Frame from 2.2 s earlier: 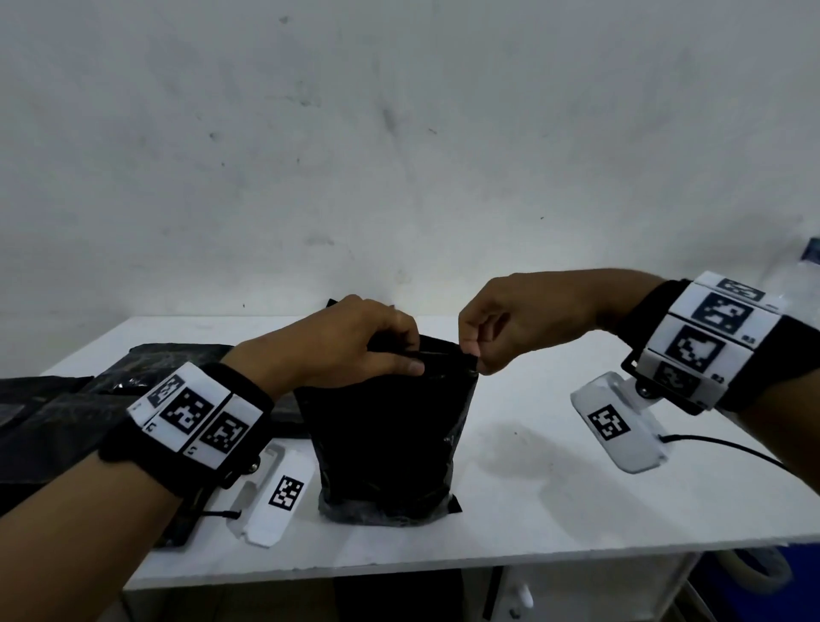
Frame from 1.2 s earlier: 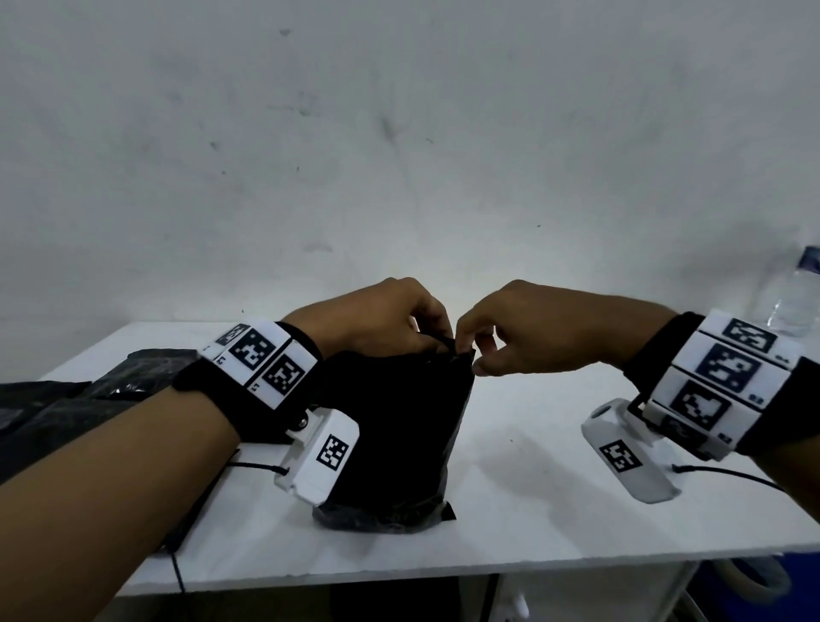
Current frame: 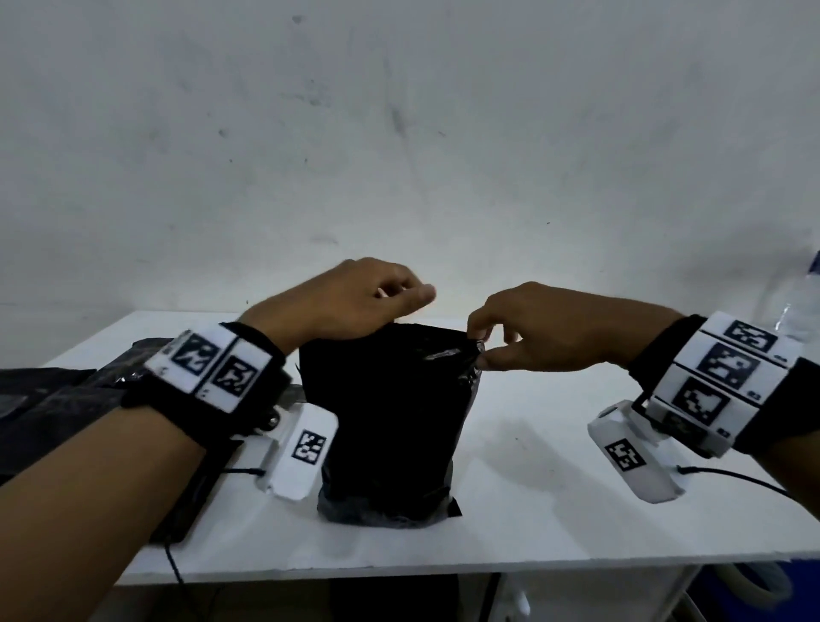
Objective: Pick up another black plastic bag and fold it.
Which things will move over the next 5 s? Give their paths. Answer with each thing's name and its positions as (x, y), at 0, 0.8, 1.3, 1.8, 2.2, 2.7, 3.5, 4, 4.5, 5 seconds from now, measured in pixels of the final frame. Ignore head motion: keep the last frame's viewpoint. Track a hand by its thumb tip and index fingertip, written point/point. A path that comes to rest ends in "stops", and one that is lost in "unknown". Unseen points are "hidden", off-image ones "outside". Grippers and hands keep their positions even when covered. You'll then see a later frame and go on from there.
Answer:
black plastic bag: (389, 423) (380, 410) (376, 406) (381, 413) (379, 415) (379, 415) (383, 408) (381, 431) (383, 444) (382, 449)
left hand: (436, 302)/(426, 304) (316, 338)/(313, 331) (302, 338)/(300, 330) (320, 381)/(330, 355) (328, 386)/(334, 366) (308, 381)/(305, 377) (303, 384)/(304, 381) (298, 394)/(307, 394) (316, 432)/(315, 399) (316, 434)/(321, 399)
right hand: (472, 359)/(472, 352) (480, 337)/(493, 324) (467, 341)/(470, 335) (469, 337)/(475, 336) (451, 388)/(438, 376) (456, 385)/(452, 381) (459, 385)/(454, 384) (469, 396)/(450, 393) (450, 438)/(446, 398) (446, 404)/(441, 399)

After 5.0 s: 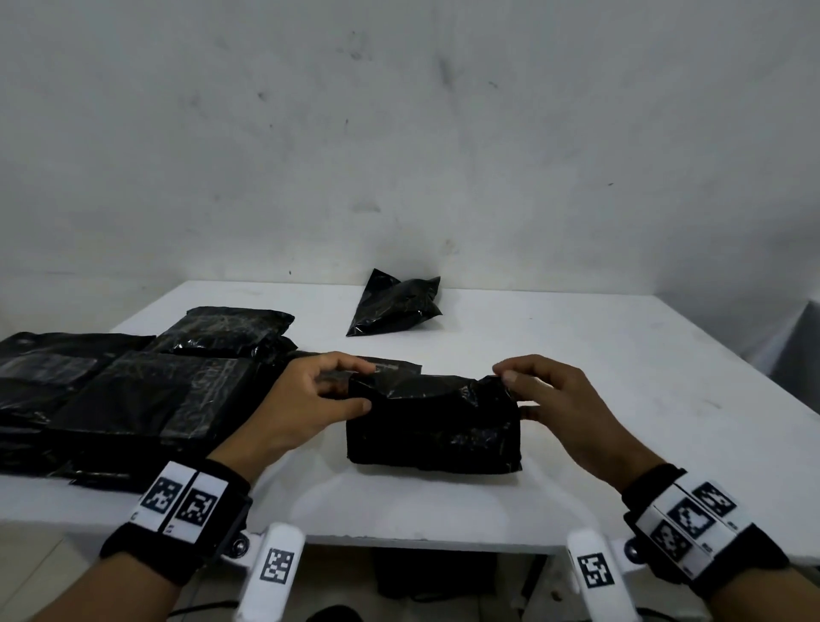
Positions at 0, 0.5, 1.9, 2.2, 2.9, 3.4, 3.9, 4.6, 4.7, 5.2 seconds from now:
black plastic bag: (434, 423) (433, 425) (440, 406) (430, 385) (420, 395) (423, 399) (435, 405) (426, 416) (425, 415) (426, 429)
left hand: (366, 406)/(372, 371) (364, 368)/(367, 361) (431, 430)/(451, 353) (431, 401)/(434, 346) (423, 399)/(409, 361) (426, 405)/(406, 366) (440, 464)/(422, 367) (427, 477)/(411, 374) (425, 479)/(410, 375) (404, 441)/(397, 345)
right hand: (503, 380)/(497, 374) (497, 372)/(503, 361) (470, 397)/(473, 360) (467, 350)/(490, 304) (463, 335)/(476, 321) (455, 336)/(475, 318) (461, 327)/(481, 322) (442, 385)/(437, 345) (441, 386)/(437, 343) (447, 398)/(436, 352)

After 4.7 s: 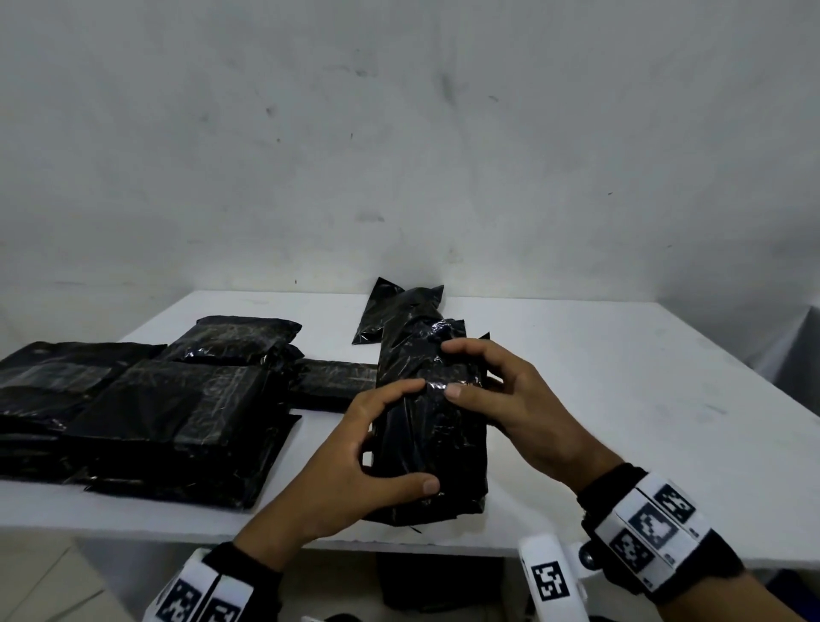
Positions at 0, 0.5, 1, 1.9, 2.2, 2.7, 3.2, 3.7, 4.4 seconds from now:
black plastic bag: (432, 421) (433, 434) (435, 440) (431, 434) (418, 431) (383, 383) (381, 373) (356, 356) (368, 360)
left hand: (433, 483)/(417, 381) (412, 445)/(404, 352) (430, 468)/(391, 347) (434, 467)/(383, 356) (420, 455)/(379, 355) (387, 407)/(341, 329) (385, 399)/(332, 318) (367, 385)/(316, 313) (378, 391)/(323, 315)
right hand: (448, 392)/(443, 350) (454, 403)/(442, 358) (456, 405)/(444, 359) (487, 353)/(487, 353) (449, 373)/(457, 350) (441, 464)/(450, 438) (452, 450)/(462, 453) (463, 441)/(471, 442) (457, 438)/(474, 438)

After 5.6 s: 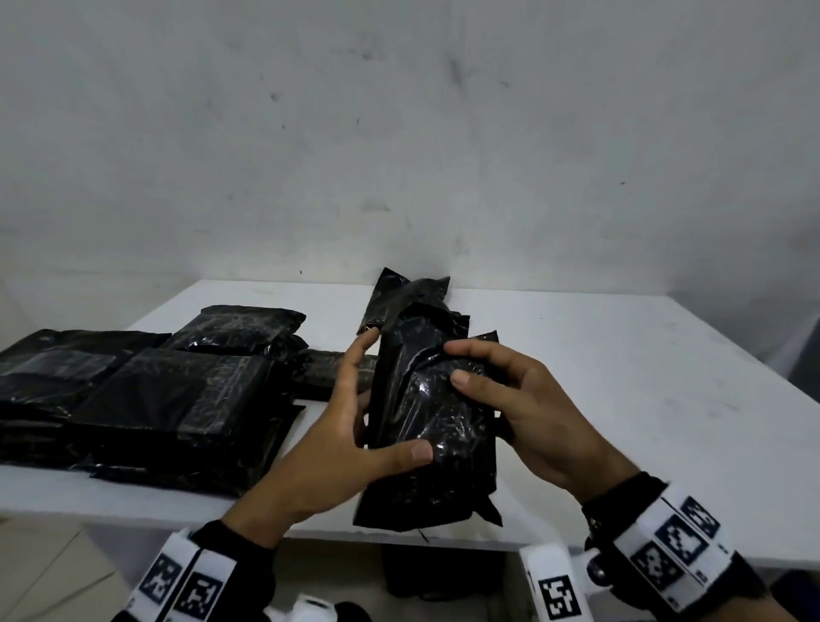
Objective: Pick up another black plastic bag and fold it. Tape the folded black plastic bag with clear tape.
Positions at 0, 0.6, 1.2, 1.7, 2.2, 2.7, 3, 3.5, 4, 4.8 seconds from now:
black plastic bag: (430, 421) (445, 429) (477, 432) (600, 414) (711, 354) (714, 336) (710, 335) (707, 335) (695, 326) (608, 307)
strip of clear tape: hidden hidden hidden hidden hidden hidden hidden hidden (799, 319) (712, 255)
left hand: (426, 458)/(379, 329) (442, 465)/(433, 358) (479, 466)/(467, 356) (602, 450)/(597, 345) (713, 371)/(696, 304) (721, 349)/(697, 293) (707, 347)/(696, 295) (704, 347)/(692, 294) (691, 342)/(679, 285) (615, 340)/(596, 259)
right hand: (457, 380)/(447, 351) (472, 395)/(460, 353) (508, 393)/(495, 353) (692, 364)/(677, 339) outside (752, 349)/(760, 368) (763, 355)/(763, 363) (777, 349)/(774, 350) (795, 317)/(794, 298) (715, 292)/(716, 223)

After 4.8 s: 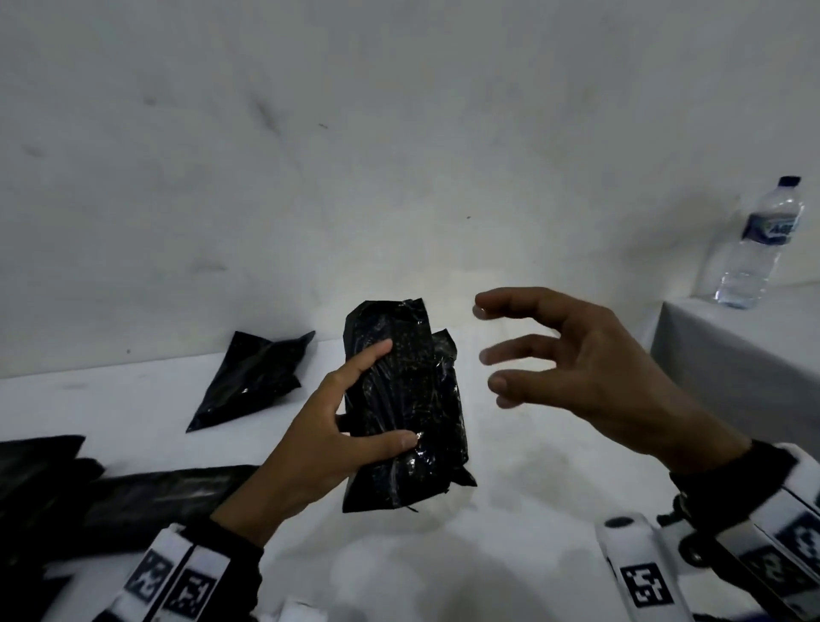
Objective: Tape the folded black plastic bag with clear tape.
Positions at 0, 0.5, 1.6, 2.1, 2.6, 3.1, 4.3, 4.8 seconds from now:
black plastic bag: (405, 404) (255, 456) (206, 477) (200, 494) (188, 519) (180, 553) (200, 479) (191, 456)
strip of clear tape: (482, 349) (292, 429) (250, 451) (243, 479) (242, 511) (238, 546) (219, 495) (205, 472)
left hand: (413, 446)/(391, 345) (274, 506)/(246, 378) (212, 540)/(192, 388) (190, 565)/(181, 398) (182, 593)/(174, 415) outside/(165, 439) (114, 514)/(83, 378) (91, 483)/(38, 424)
right hand: (491, 391)/(480, 313) (300, 492)/(291, 365) (284, 501)/(229, 392) (256, 543)/(250, 387) (242, 586)/(253, 391) (252, 517)/(248, 406) (258, 499)/(282, 399) (241, 498)/(289, 407)

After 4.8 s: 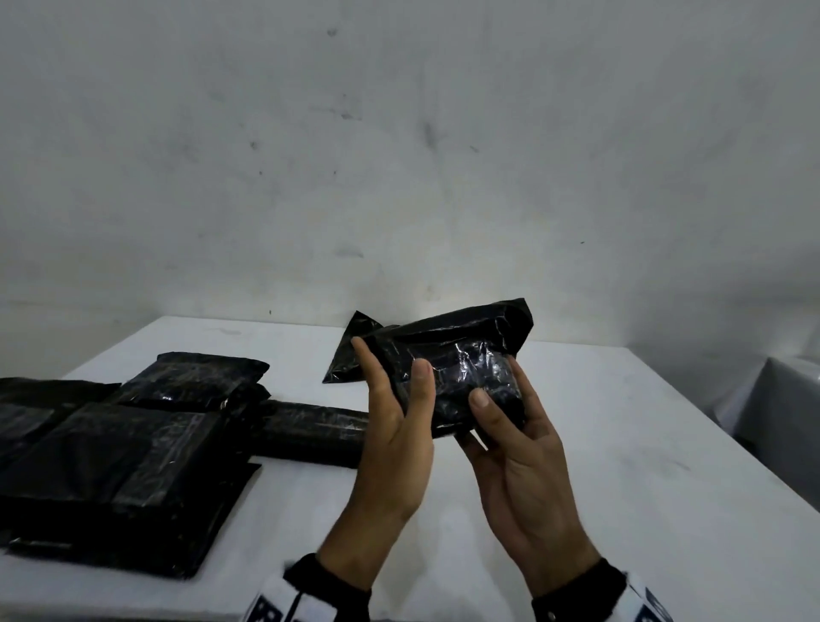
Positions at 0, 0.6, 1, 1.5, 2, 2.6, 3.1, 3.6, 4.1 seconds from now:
black plastic bag: (446, 367) (437, 382) (431, 384) (431, 402) (430, 415) (433, 414) (432, 417) (425, 414) (427, 409)
strip of clear tape: (455, 380) (440, 400) (435, 402) (431, 416) (432, 428) (432, 424) (434, 431) (426, 425) (422, 419)
left hand: (426, 358)/(352, 325) (441, 380)/(350, 316) (421, 386)/(361, 318) (392, 343)/(383, 297) (391, 357)/(388, 314) (376, 357)/(376, 316) (375, 347)/(387, 313) (364, 343)/(371, 314) (344, 351)/(375, 324)
right hand: (475, 404)/(490, 355) (475, 365)/(508, 304) (464, 350)/(499, 308) (465, 369)/(490, 326) (507, 337)/(481, 368) (532, 323)/(500, 335) (491, 351)/(441, 371) (485, 369)/(485, 336) (448, 385)/(472, 332)

